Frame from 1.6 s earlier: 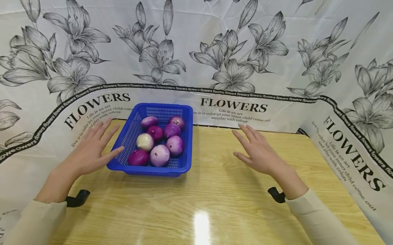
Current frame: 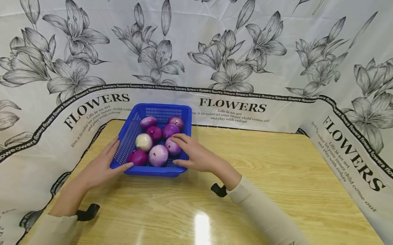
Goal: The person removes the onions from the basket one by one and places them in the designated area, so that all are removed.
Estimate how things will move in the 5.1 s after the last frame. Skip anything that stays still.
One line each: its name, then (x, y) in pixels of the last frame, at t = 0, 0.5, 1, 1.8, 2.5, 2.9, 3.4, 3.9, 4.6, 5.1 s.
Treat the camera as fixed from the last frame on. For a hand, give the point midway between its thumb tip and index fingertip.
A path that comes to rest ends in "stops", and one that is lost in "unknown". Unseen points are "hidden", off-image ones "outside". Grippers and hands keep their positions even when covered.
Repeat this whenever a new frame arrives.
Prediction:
pale purple onion: (158, 155) (158, 155) (158, 157) (158, 157) (162, 149) (170, 144) (179, 139) (189, 132) (202, 127) (204, 130)
right hand: (178, 150) (165, 152) (163, 156) (162, 157) (169, 149) (177, 145) (185, 139) (194, 133) (207, 127) (212, 128)

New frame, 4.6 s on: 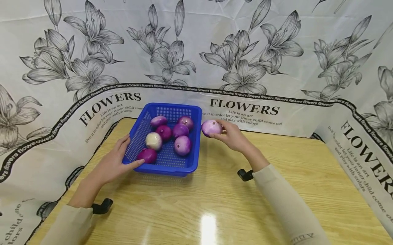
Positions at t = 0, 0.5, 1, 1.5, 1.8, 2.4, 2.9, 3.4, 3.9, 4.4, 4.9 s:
right hand: (217, 128) (222, 129) (224, 129) (224, 128) (225, 129) (230, 128) (225, 132) (210, 139) (194, 141) (185, 145) (183, 145)

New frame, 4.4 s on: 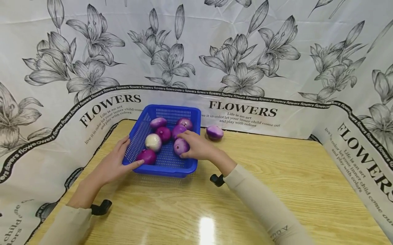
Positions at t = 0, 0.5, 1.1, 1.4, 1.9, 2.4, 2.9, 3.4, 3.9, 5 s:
pale purple onion: (182, 147) (181, 147) (179, 152) (176, 151) (174, 142) (176, 138) (185, 134) (205, 136) (219, 139) (235, 136)
right hand: (185, 146) (182, 146) (184, 149) (180, 150) (177, 142) (180, 138) (189, 133) (208, 136) (223, 138) (239, 135)

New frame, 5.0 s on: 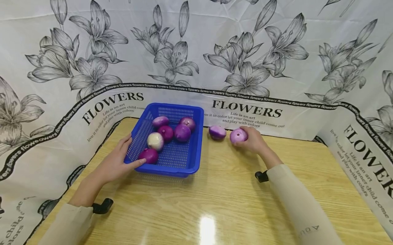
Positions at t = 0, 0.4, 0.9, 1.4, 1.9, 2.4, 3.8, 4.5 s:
right hand: (243, 135) (243, 133) (242, 133) (244, 135) (241, 139) (211, 148) (158, 152) (151, 156)

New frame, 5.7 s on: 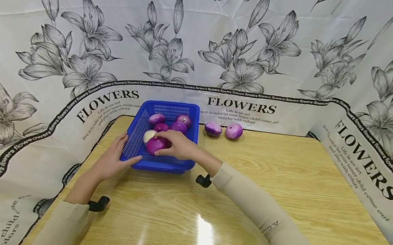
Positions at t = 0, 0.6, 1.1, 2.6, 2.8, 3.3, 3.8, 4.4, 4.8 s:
dark magenta onion: (157, 146) (188, 140) (208, 142) (256, 135) stops
right hand: (161, 144) (191, 139) (212, 140) (258, 132) (258, 132) (258, 132) (264, 128) (245, 127) (230, 130)

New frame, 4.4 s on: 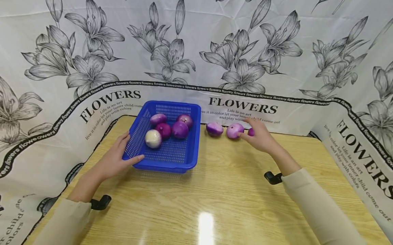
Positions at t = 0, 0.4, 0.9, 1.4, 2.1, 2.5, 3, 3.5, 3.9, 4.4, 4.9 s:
white-topped onion: (153, 139) (153, 139) (153, 139) (153, 139) (152, 138) (149, 147) (146, 154) (154, 145) (186, 137) (207, 141) (221, 142)
right hand: (247, 127) (231, 130) (208, 134) (179, 138) (156, 143) (155, 146) (151, 153) (159, 146) (190, 138) (212, 142) (225, 141)

